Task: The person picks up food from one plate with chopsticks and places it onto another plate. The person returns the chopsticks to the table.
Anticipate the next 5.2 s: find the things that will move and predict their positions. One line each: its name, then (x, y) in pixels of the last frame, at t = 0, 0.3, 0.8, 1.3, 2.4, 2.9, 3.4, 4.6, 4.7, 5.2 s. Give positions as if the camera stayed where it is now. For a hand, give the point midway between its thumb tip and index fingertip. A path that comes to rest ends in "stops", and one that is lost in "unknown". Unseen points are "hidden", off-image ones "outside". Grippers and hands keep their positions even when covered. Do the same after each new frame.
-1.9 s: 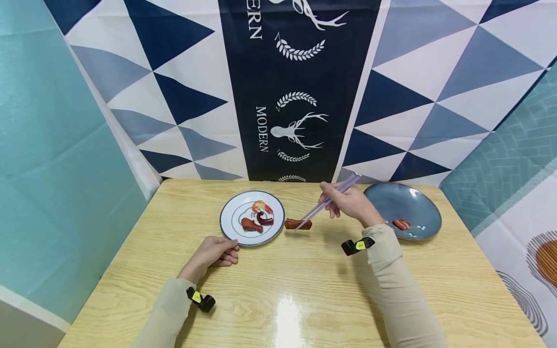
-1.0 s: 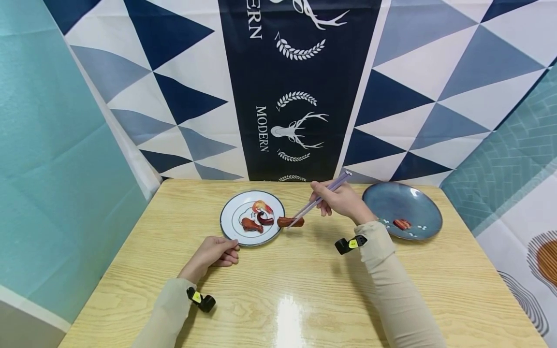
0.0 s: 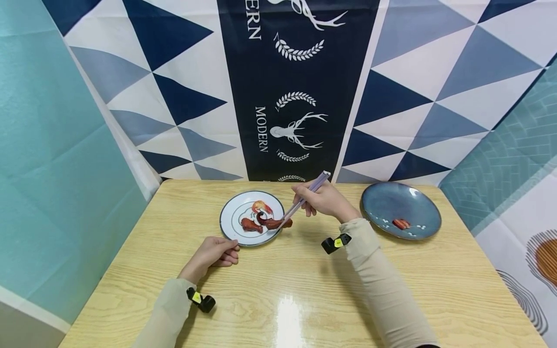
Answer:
purple chopsticks: (305, 198) (299, 201) (295, 202) (292, 203) (285, 205) (283, 204) (284, 206) (290, 205) (290, 205) (294, 204)
long brown rib piece: (278, 223) (276, 224) (272, 223) (271, 220) (265, 216) (263, 213) (265, 217) stops
right hand: (303, 197) (298, 199) (294, 201) (292, 200) (283, 200) (282, 201) (283, 206) (286, 200) (286, 200) (294, 202)

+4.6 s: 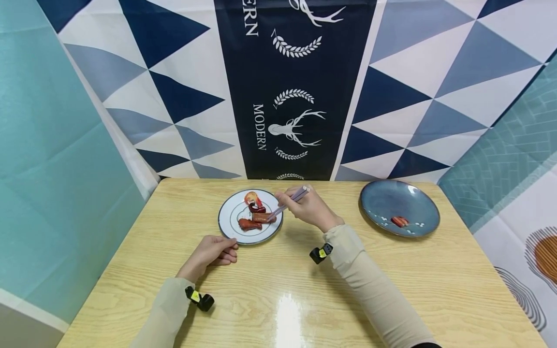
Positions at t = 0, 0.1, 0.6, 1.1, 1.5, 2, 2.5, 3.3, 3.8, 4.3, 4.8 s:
purple chopsticks: (288, 203) (288, 203) (292, 202) (306, 203) (318, 198) (326, 198) (337, 196) (360, 195) (376, 196) (391, 195) (413, 197)
right hand: (285, 199) (284, 198) (293, 200) (308, 198) (320, 192) (329, 189) (341, 186) (363, 187) (381, 188) (394, 187) (415, 188)

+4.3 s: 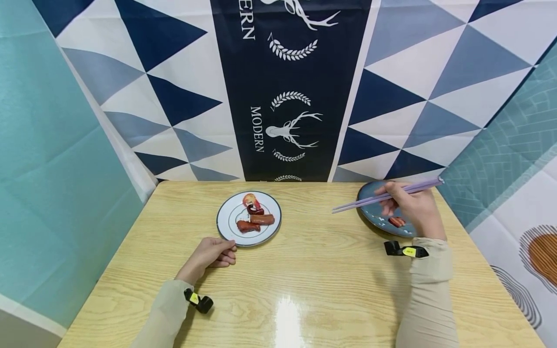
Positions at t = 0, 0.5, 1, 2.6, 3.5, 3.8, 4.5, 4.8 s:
purple chopsticks: (387, 195) (409, 197) (425, 201) (459, 218) (440, 212) (433, 209) (442, 210) (445, 211)
right hand: (390, 187) (410, 188) (426, 193) (462, 210) (440, 205) (435, 203) (442, 199) (443, 200)

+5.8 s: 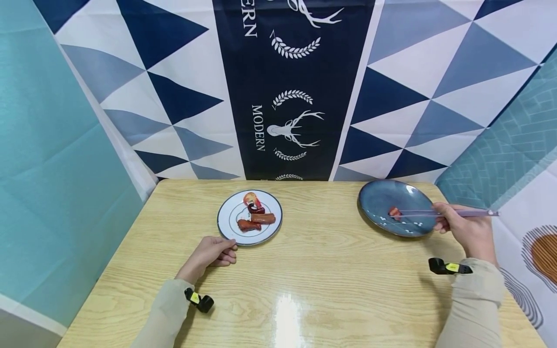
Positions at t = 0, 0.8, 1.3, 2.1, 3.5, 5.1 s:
purple chopsticks: (445, 214) (447, 212) (444, 211) (436, 206) (417, 202) (375, 197)
small striped pork belly piece: (395, 214) (397, 213) (390, 213) (379, 214) (361, 216) (330, 216)
right hand: (441, 205) (450, 202) (449, 199) (438, 196) (420, 193) (377, 191)

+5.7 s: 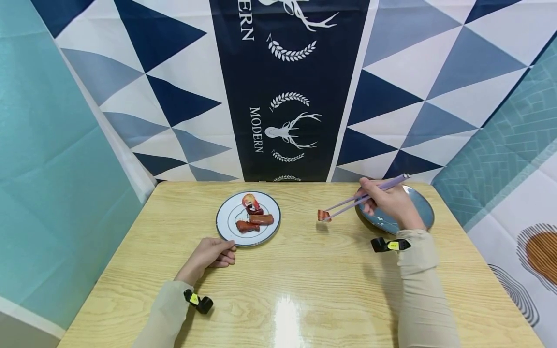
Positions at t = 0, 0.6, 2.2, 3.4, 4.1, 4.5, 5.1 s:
purple chopsticks: (366, 195) (362, 193) (344, 188) (328, 190) (320, 190) (316, 190) (310, 192)
small striped pork belly piece: (324, 216) (320, 213) (304, 209) (289, 209) (282, 210) (279, 209) (273, 210)
right hand: (367, 189) (365, 186) (348, 182) (332, 181) (324, 182) (320, 182) (313, 183)

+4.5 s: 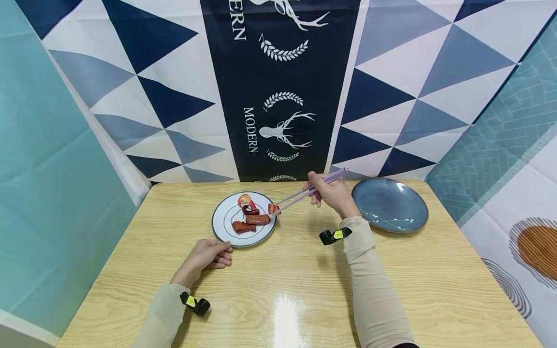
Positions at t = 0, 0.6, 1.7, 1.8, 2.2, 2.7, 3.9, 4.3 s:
purple chopsticks: (311, 189) (305, 191) (290, 194) (290, 194) (284, 194) (278, 197) (270, 197) (268, 199)
small striped pork belly piece: (274, 209) (268, 210) (255, 213) (255, 213) (251, 212) (246, 214) (241, 212) (238, 212)
right hand: (315, 181) (308, 182) (294, 186) (293, 186) (288, 187) (283, 188) (276, 189) (273, 191)

